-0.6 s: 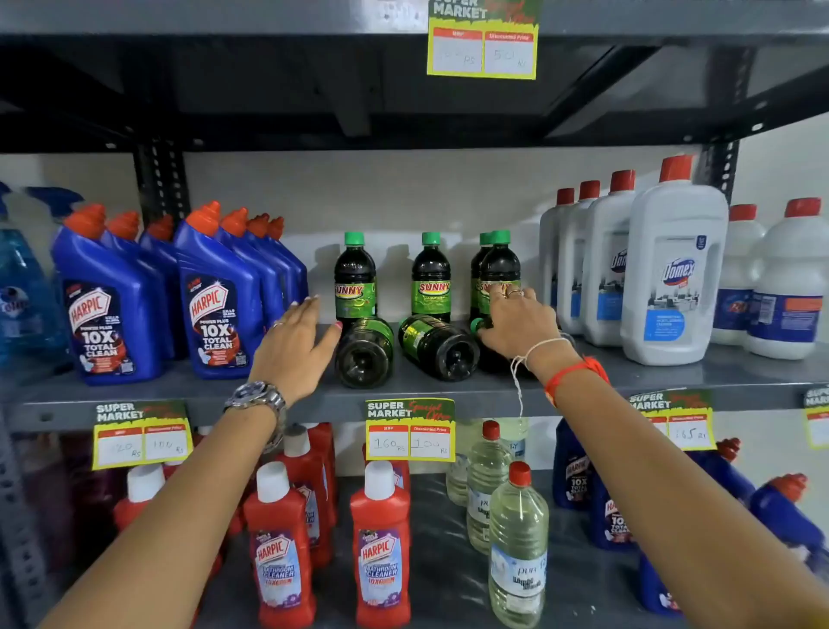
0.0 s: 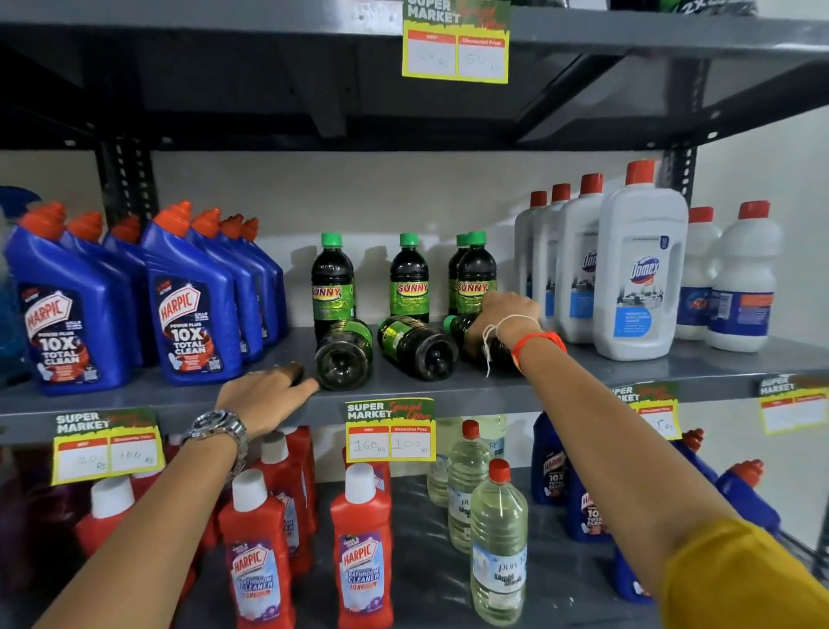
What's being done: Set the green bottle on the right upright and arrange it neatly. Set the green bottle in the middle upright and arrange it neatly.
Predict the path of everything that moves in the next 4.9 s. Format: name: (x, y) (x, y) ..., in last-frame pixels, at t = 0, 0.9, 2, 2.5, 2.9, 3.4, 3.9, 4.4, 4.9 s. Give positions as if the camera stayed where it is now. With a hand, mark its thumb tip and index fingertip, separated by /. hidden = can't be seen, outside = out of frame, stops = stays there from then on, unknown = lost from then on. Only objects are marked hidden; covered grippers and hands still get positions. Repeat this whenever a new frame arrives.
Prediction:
dark green Sunny bottle with green cap: (477, 337) (491, 305) stops
dark green Sunny bottle with green cap: (416, 346) (416, 346) (416, 346) (416, 346) (416, 346) (413, 351) (403, 286) (402, 305) (416, 303)
left hand: (304, 383)/(311, 373) (315, 375)/(306, 372) (310, 382)/(304, 372) (307, 378)/(302, 367) (309, 377)/(300, 358) (303, 379)/(295, 376) stops
right hand: (471, 332)/(490, 314) (456, 312)/(515, 275) (479, 318)/(516, 294) (478, 329)/(516, 297) (459, 281)/(497, 233) (376, 360)/(396, 346) (371, 291)/(421, 252) (359, 322)/(431, 268) (392, 325)/(441, 290)

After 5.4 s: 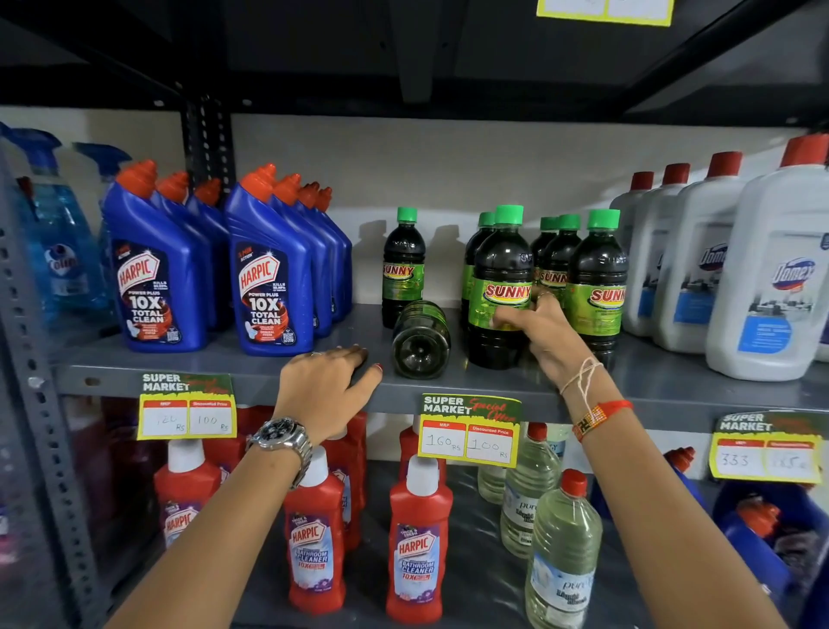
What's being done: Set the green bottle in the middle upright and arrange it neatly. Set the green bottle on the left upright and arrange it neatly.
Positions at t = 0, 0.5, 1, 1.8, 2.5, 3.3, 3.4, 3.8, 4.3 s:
dark green Sunny bottle with green cap: (421, 340) (421, 340) (420, 342) (392, 287) (401, 288) stops
left hand: (380, 364)/(364, 357) (375, 363)/(366, 347) (364, 370)/(355, 354) (362, 369)/(353, 354) (363, 370)/(354, 352) (363, 369)/(355, 351) (363, 368)/(356, 349) (379, 350)/(345, 303) (406, 338)/(395, 313)
right hand: (489, 325)/(510, 298) (429, 305)/(459, 258) (383, 327)/(404, 316) (367, 284)/(411, 235) (381, 312)/(426, 277) (367, 320)/(425, 290) (367, 320)/(420, 288) (464, 322)/(504, 286) (479, 342)/(518, 307)

